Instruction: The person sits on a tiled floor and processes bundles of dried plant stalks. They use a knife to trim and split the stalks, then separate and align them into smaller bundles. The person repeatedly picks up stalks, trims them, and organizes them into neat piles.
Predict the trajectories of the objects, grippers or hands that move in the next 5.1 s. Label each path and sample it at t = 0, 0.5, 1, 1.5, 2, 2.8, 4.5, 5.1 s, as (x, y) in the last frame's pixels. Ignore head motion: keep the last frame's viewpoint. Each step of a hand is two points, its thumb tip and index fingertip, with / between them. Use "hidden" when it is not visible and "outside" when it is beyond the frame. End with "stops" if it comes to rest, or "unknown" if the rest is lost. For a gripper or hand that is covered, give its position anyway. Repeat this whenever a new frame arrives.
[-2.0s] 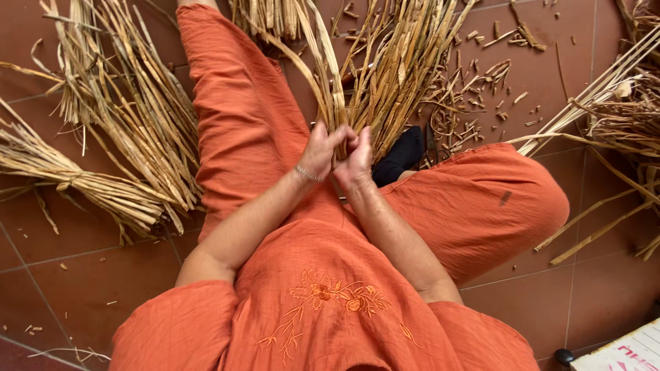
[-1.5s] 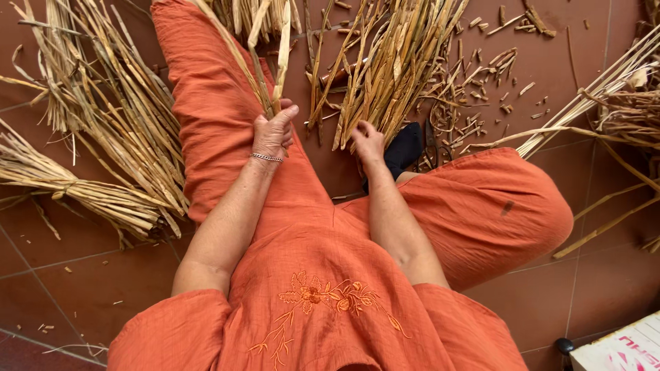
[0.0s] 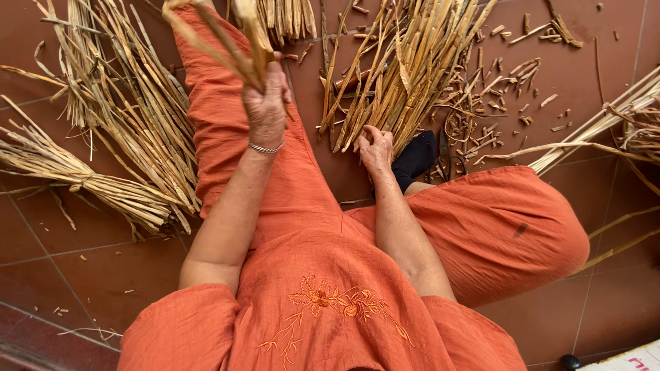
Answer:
small bunch of pale dried stalks: (239, 39) (326, 63) (324, 59) (295, 40) (318, 45) (339, 68) hidden outside
left hand: (276, 69)/(286, 70) (339, 118)/(324, 109) (340, 121)/(332, 115) (314, 97)/(312, 101) (329, 98)/(323, 95) (352, 112)/(354, 115) outside (264, 4)/outside
right hand: (361, 136)/(366, 127) (375, 131)/(385, 124) (408, 102)/(410, 94) (396, 106)/(400, 103) (416, 101)/(420, 96) (359, 115)/(361, 110) (340, 118)/(346, 112) (349, 125)/(352, 112)

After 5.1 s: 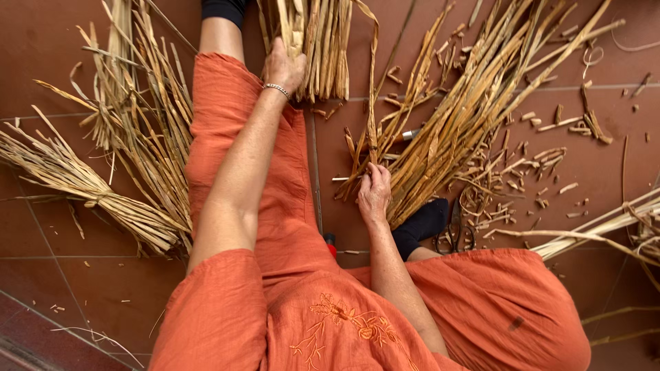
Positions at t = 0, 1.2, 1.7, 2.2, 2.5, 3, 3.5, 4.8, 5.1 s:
thick bunch of golden dried stalks: hidden hidden (405, 134) (406, 135) (391, 125) (411, 121) (394, 117) (382, 130) (368, 119)
left hand: (300, 52)/(277, 30) (387, 179)/(382, 161) (381, 168)/(381, 168) (382, 175)/(381, 166) (371, 165)/(375, 166) (392, 178)/(388, 171) (371, 174)/(376, 169) (375, 177)/(373, 175) (360, 169)/(357, 166)
right hand: (366, 174)/(371, 163) (388, 188)/(399, 182) (400, 178)/(399, 178) (393, 169)/(395, 171) (412, 171)/(410, 170) (399, 171)/(394, 165) (390, 162)/(375, 162) (384, 170)/(383, 166) (371, 181)/(377, 162)

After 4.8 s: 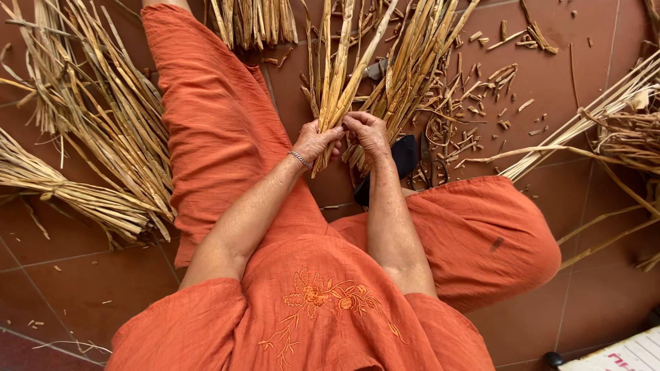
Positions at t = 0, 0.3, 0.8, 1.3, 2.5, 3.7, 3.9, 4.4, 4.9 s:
thick bunch of golden dried stalks: (338, 77) (321, 66) (325, 63) (321, 47) (340, 73) (336, 69) (341, 63) (381, 54) (478, 34)
left hand: (339, 126)/(338, 126) (323, 119)/(320, 118) (327, 117)/(327, 115) (327, 102)/(326, 107) (339, 140)/(339, 132) (335, 136)/(337, 128) (333, 142)/(337, 130) (332, 171)/(335, 125) (337, 134)/(340, 119)
right hand: (347, 119)/(346, 116) (338, 136)/(341, 116) (337, 117)/(340, 112) (353, 135)/(362, 116) (343, 114)/(348, 113) (341, 118)/(346, 120) (347, 107)/(351, 112) (346, 88)/(373, 79) (399, 65)/(418, 35)

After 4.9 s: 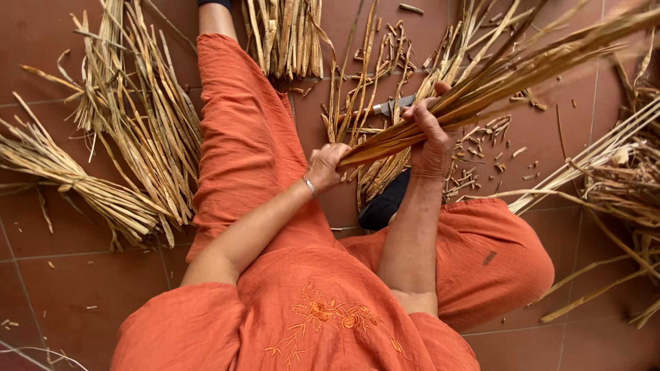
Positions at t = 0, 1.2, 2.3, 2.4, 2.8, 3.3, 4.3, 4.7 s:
thick bunch of golden dried stalks: (480, 93) (468, 34) outside (277, 7) (279, 18) hidden hidden hidden
left hand: (348, 166)/(352, 153) (352, 171)/(346, 132) (303, 43)/(287, 27) (293, 45)/(267, 16) (288, 50)/outside (329, 150)/(329, 140) (335, 182)/(332, 174) (338, 176)/(336, 171)
right hand: (414, 108)/(431, 87) (415, 40)/(415, 47) (328, 48)/(332, 36) (329, 84)/(332, 69) (359, 91)/(358, 81) (415, 117)/(417, 108) (366, 156)/(368, 149) (362, 166)/(371, 163)

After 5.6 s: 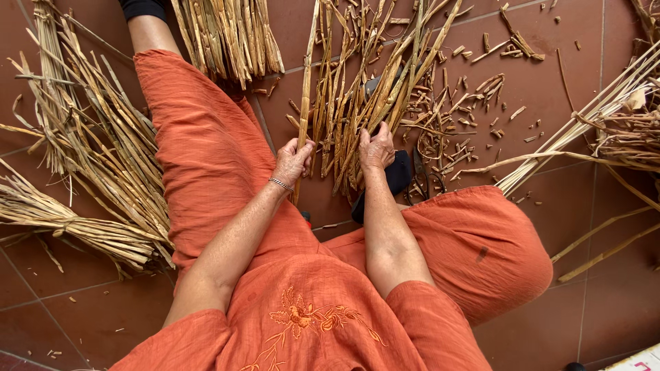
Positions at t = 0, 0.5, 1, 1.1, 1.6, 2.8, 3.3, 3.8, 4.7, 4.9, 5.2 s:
bunch of long tan dried stalks: (306, 98) (303, 91) (302, 99) (303, 100) (302, 95) (336, 76) (339, 90) (342, 78) (304, 101) (316, 95) (333, 86)
left hand: (309, 144)/(313, 145) (309, 141)/(312, 140) (309, 146)/(311, 145) (310, 148)/(312, 146) (309, 146)/(311, 144) (328, 128)/(321, 122) (331, 138)/(330, 141) (343, 121)/(342, 126) (319, 146)/(317, 142) (329, 139)/(328, 137) (341, 126)/(338, 124)
right hand: (362, 130)/(382, 123) (380, 115)/(385, 114) (376, 125)/(380, 118) (377, 128)/(382, 129) (368, 116)/(373, 115) (355, 128)/(368, 127) (349, 126)/(351, 126) (330, 147)/(330, 131) (379, 136)/(388, 130) (369, 130)/(376, 123) (341, 141)/(347, 132)

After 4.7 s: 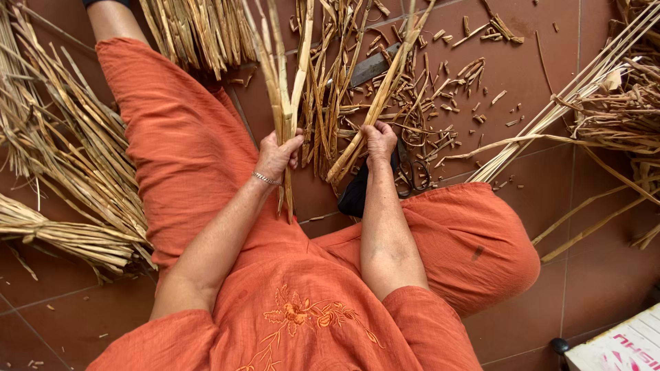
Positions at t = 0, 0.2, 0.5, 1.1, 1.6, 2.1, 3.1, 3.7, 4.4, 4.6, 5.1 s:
bunch of long tan dried stalks: (284, 91) (296, 84) (313, 74) (272, 75) (304, 78) (295, 80) (237, 75) (242, 77) outside outside outside
loose bunch of brown dried stalks: (330, 88) (330, 88) (330, 88) (330, 88) (330, 88) (330, 88) (316, 71) (333, 49) (360, 51) stops
left hand: (301, 137)/(299, 133) (311, 130)/(310, 128) (322, 115)/(320, 114) (295, 112)/(290, 110) (316, 116)/(314, 115) (310, 115)/(307, 115) (262, 113)/(259, 117) (265, 117)/(263, 121) outside outside outside
right hand: (362, 125)/(371, 118) (351, 119)/(359, 111) (323, 131)/(329, 121) (338, 110)/(341, 114) (318, 130)/(326, 127) (316, 127)/(321, 127) (326, 106)/(360, 101) (345, 116)/(361, 96) (354, 120)/(368, 112) (355, 122)/(370, 115) (357, 116)/(368, 110)

